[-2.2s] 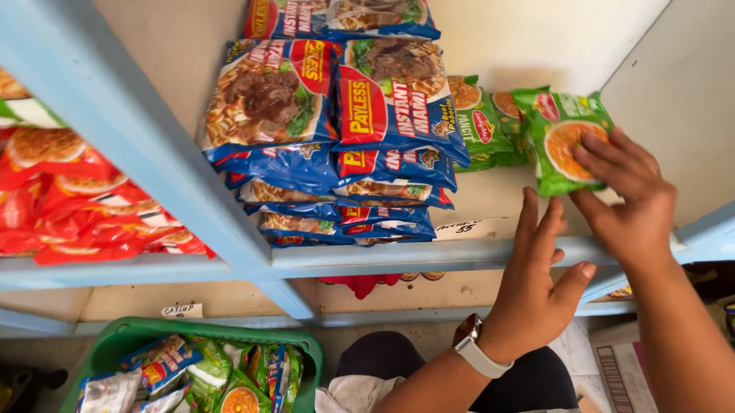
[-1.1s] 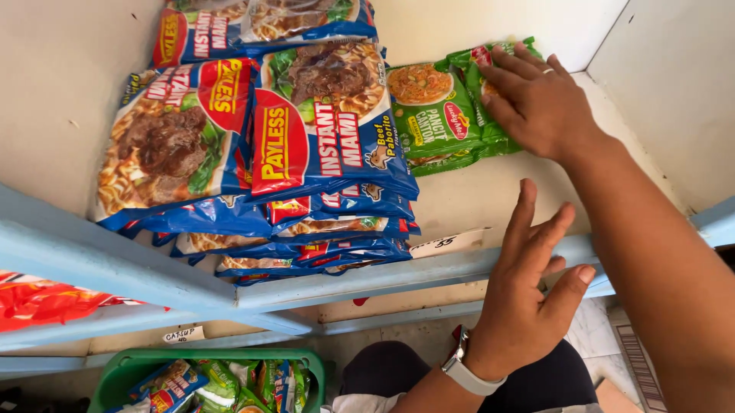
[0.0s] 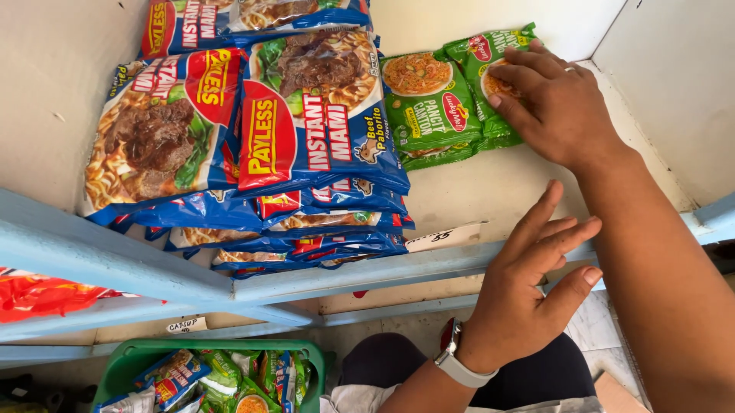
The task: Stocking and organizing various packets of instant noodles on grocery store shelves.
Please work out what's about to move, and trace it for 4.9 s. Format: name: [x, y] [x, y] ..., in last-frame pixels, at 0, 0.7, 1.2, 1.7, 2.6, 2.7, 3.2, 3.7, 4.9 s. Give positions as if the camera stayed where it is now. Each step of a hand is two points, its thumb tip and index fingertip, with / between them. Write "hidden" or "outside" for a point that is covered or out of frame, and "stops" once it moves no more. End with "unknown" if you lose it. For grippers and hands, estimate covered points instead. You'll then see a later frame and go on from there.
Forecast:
green Pancit Canton noodle packet: [498, 80] [523, 72] stops
green Pancit Canton noodle packet: [253, 400] [253, 400] [253, 400] [253, 400] [253, 400] [253, 400] [250, 400] [253, 412] [589, 202]
left hand: [598, 276]/[592, 232] [587, 284]/[582, 233] outside/[382, 393] outside/[341, 398] [319, 393]/[300, 374] [309, 396]/[290, 378] outside/[263, 400] outside [533, 350]/[567, 328]
right hand: [498, 98]/[496, 71] [600, 47]/[600, 17] [568, 355]/[562, 341] [559, 390]/[564, 377] [551, 375]/[562, 365] [524, 392]/[534, 387] outside outside [637, 249]/[663, 184]

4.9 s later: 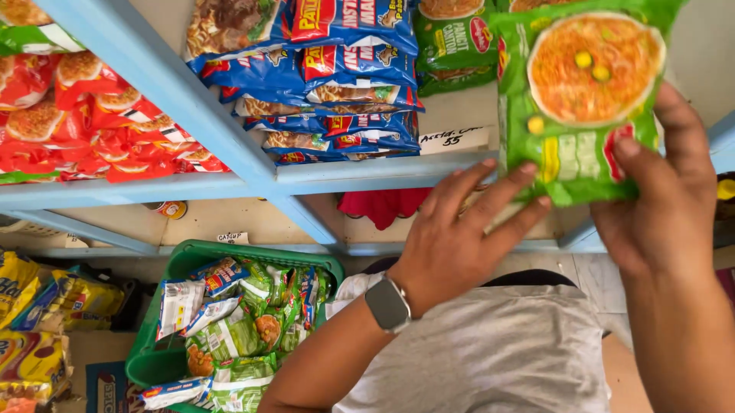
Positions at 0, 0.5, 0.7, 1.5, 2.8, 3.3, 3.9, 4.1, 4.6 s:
green Pancit Canton noodle packet: [583, 98] [489, 22] [477, 13] outside outside stops
green Pancit Canton noodle packet: [245, 382] [245, 382] [245, 382] [245, 382] [245, 382] [245, 382] [245, 382] [245, 382] [250, 367]
left hand: [514, 227]/[545, 203] [500, 156]/[510, 111] [474, 200]/[487, 175] [451, 235]/[462, 222] [445, 226]/[452, 217] [412, 221]/[412, 214] [289, 358]/[280, 345] [317, 396]/[302, 370] [295, 350]/[257, 330]
right hand: [623, 146]/[658, 87] [523, 31]/outside [506, 12]/outside [494, 22]/outside [587, 42]/outside [338, 339]/[321, 329] [321, 368]/[311, 346] [320, 365]/[310, 345] [324, 364]/[317, 343]

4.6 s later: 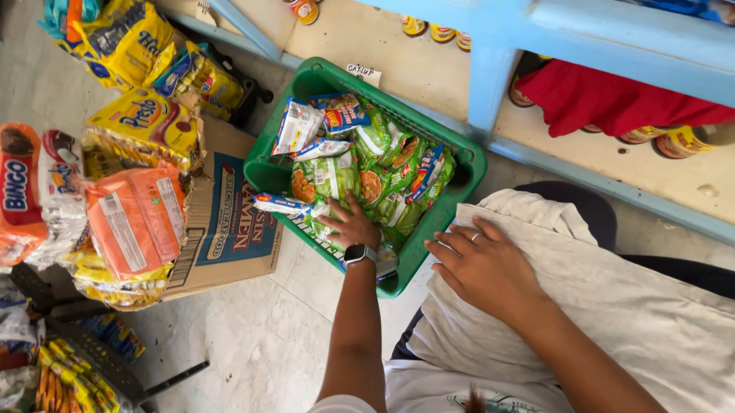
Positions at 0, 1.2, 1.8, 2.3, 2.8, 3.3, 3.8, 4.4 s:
green Pancit Canton noodle packet: [333, 223] [557, 175] outside hidden hidden hidden hidden hidden
left hand: [378, 224]/[347, 191] [533, 231]/[500, 201] outside outside outside outside outside unknown
right hand: [437, 269]/[432, 244] [571, 238]/[576, 244] outside outside outside unknown

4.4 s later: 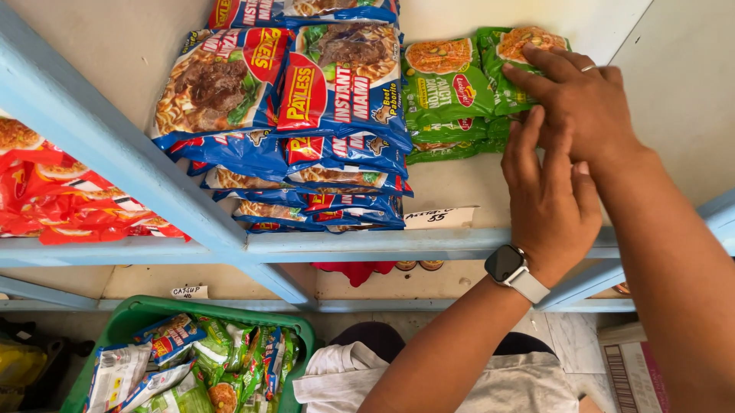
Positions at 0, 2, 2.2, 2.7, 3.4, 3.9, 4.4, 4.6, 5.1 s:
green Pancit Canton noodle packet: [526, 69] hidden hidden hidden hidden hidden hidden [551, 69] [551, 69]
green Pancit Canton noodle packet: [178, 398] [178, 398] [191, 402] [205, 395] [226, 361] [228, 362] [229, 368] [235, 374] [406, 381]
left hand: [581, 170]/[566, 126] outside/[213, 398] outside [212, 403]/[204, 411] [273, 383]/[251, 367] [241, 391]/[219, 363] [240, 404]/[219, 381] outside/[222, 386] outside/[361, 360]
right hand: [527, 120]/[512, 69] [394, 358]/[370, 334] outside/[271, 394] [260, 397]/[257, 383] [253, 362]/[259, 346] [259, 341]/[251, 346] [246, 393]/[239, 344] [258, 400]/[250, 342] [417, 403]/[417, 318]

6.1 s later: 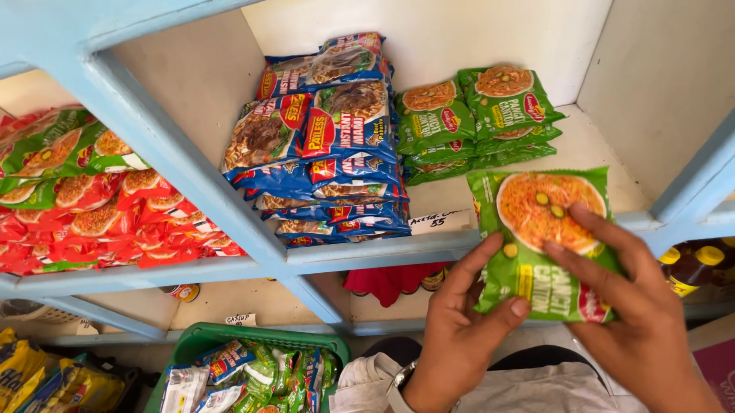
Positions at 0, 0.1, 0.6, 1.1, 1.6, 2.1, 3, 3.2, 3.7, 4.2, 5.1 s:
green Pancit Canton noodle packet: [546, 241] [535, 226] [461, 111] [460, 96] [477, 107] [461, 103] hidden hidden hidden hidden [437, 91]
green Pancit Canton noodle packet: [279, 371] [279, 371] [279, 371] [279, 371] [279, 371] [279, 371] [279, 371] [279, 371] [303, 363] [296, 352] [431, 378]
left hand: [525, 305]/[502, 241] [518, 294]/[491, 227] [460, 306]/[450, 259] [515, 355]/[518, 331] [517, 343]/[521, 327] [513, 335]/[515, 316] [365, 327]/[347, 297] [304, 366]/[298, 350] [317, 381]/[304, 370] [293, 367]/[288, 363] [400, 370]/[394, 360]
right hand: [566, 308]/[548, 247] [561, 283]/[543, 224] [487, 143]/[460, 97] [472, 119]/[450, 74] [438, 83]/[434, 71] [417, 82]/[422, 56] [354, 354]/[341, 331] [313, 382]/[292, 360] [335, 379]/[328, 365] [318, 351]/[318, 329] [437, 412]/[436, 355]

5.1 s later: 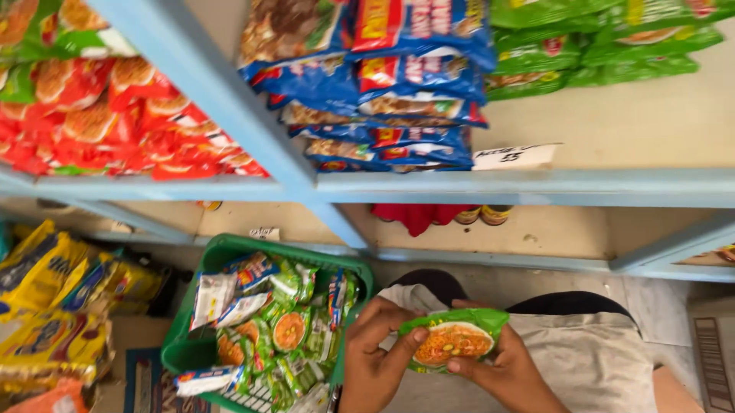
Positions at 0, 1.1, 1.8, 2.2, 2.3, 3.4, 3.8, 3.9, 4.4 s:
green Pancit Canton noodle packet: [454, 338] [655, 324] outside outside outside outside outside outside hidden
left hand: [424, 332]/[419, 320] [568, 344]/[623, 323] outside outside outside outside outside [701, 331]/outside [327, 345]/[330, 330]
right hand: [452, 366]/[458, 311] [632, 354]/[665, 304] outside [700, 40]/outside [688, 46]/outside [675, 53]/[710, 2] [688, 50]/outside [685, 53]/outside [482, 309]/[488, 303]

